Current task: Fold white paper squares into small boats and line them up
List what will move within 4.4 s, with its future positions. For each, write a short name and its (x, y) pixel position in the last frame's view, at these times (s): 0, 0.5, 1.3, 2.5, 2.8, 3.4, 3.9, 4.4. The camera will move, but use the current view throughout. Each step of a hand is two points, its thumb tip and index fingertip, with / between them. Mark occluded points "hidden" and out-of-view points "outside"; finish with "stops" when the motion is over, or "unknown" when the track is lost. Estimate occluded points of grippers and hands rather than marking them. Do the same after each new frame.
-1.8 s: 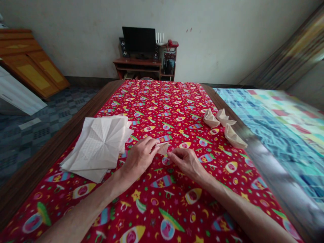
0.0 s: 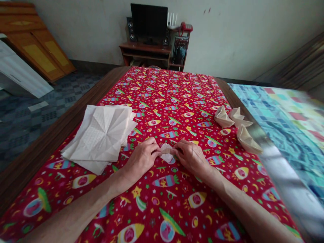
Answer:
white paper boat: (167, 151) (167, 152) (166, 152) (167, 151) (165, 155) (173, 144) (169, 145) (176, 148)
left hand: (160, 151)/(160, 154) (163, 149)/(159, 155) (163, 152)/(158, 153) (162, 145)/(159, 149) (166, 147)/(165, 151) (163, 137)/(161, 142) (155, 139)/(153, 143) (169, 157)/(177, 148)
right hand: (173, 150)/(175, 152) (172, 150)/(176, 152) (170, 150)/(176, 152) (174, 152)/(175, 154) (172, 155)/(173, 156) (181, 143)/(180, 147) (186, 141)/(186, 146) (186, 144)/(187, 148)

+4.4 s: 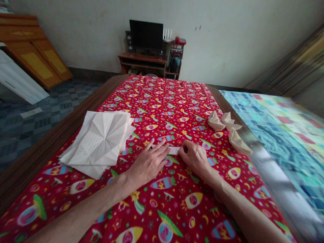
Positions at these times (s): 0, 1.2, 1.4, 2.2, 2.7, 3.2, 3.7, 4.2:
white paper boat: (172, 151) (167, 150) (168, 145) (168, 151) (170, 154) (173, 155) (173, 154) (181, 150)
left hand: (166, 160)/(173, 150) (158, 152)/(162, 143) (158, 147)/(158, 131) (163, 144)/(164, 127) (164, 149)/(168, 131) (169, 149)/(168, 136) (173, 148)/(169, 136) (169, 143)/(171, 136)
right hand: (182, 147)/(183, 151) (175, 155)/(175, 148) (175, 154)/(177, 147) (175, 148)/(172, 147) (177, 152)/(177, 158) (178, 152)/(180, 159) (178, 156)/(172, 155) (186, 150)/(182, 149)

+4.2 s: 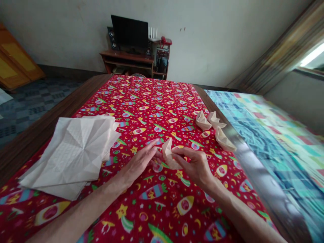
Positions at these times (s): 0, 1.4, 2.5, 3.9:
white paper boat: (170, 155) (224, 137) hidden (227, 140)
left hand: (157, 148)/(159, 140) (160, 155)/(162, 149) (161, 156)/(164, 150) (96, 169)/(102, 154)
right hand: (176, 154)/(171, 153) (233, 138)/(228, 138) unknown

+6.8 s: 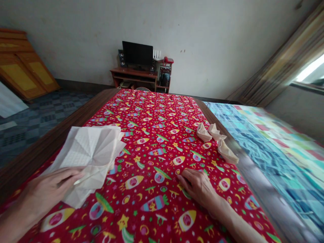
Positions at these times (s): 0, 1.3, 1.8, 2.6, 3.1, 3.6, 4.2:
creased white paper square: (90, 157) hidden (89, 156) (108, 152) (161, 166) (167, 178) (167, 164)
right hand: (180, 177)/(185, 185) (180, 176)/(186, 184) (180, 176)/(186, 184) (181, 176)/(184, 181) (178, 181)/(168, 179) (187, 184)/(178, 181) (180, 166)/(187, 177)

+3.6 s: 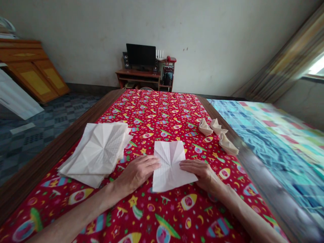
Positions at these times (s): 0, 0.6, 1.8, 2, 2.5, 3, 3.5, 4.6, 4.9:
creased white paper square: (170, 165) (170, 154) (169, 151) stops
left hand: (155, 169)/(162, 166) (154, 161)/(152, 168) (171, 163)/(176, 151) unknown
right hand: (189, 172)/(180, 169) (183, 157)/(189, 167) (181, 152)/(186, 160) (181, 152)/(186, 160) (183, 154)/(181, 146) (177, 182)/(176, 158) (174, 162)/(172, 149) (166, 165)/(161, 161) (162, 164)/(160, 161)

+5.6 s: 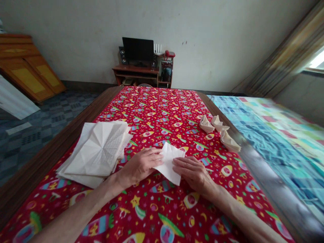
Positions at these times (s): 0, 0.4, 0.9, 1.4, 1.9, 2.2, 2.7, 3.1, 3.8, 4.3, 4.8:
left hand: (158, 165)/(166, 164) (162, 180)/(169, 173) (162, 162)/(161, 167) (162, 161)/(159, 165) (162, 162)/(158, 165) (162, 161)/(157, 164) (166, 164)/(175, 159) (174, 179)/(182, 167) (166, 180)/(171, 166) (171, 174)/(172, 159) (162, 180)/(169, 169)
right hand: (181, 173)/(172, 170) (186, 177)/(179, 175) (184, 169)/(188, 178) (183, 163)/(189, 173) (182, 162)/(187, 170) (183, 161)/(187, 169) (182, 160)/(187, 169) (183, 160)/(186, 168) (182, 193)/(179, 170) (179, 176)/(178, 158) (184, 182)/(179, 168)

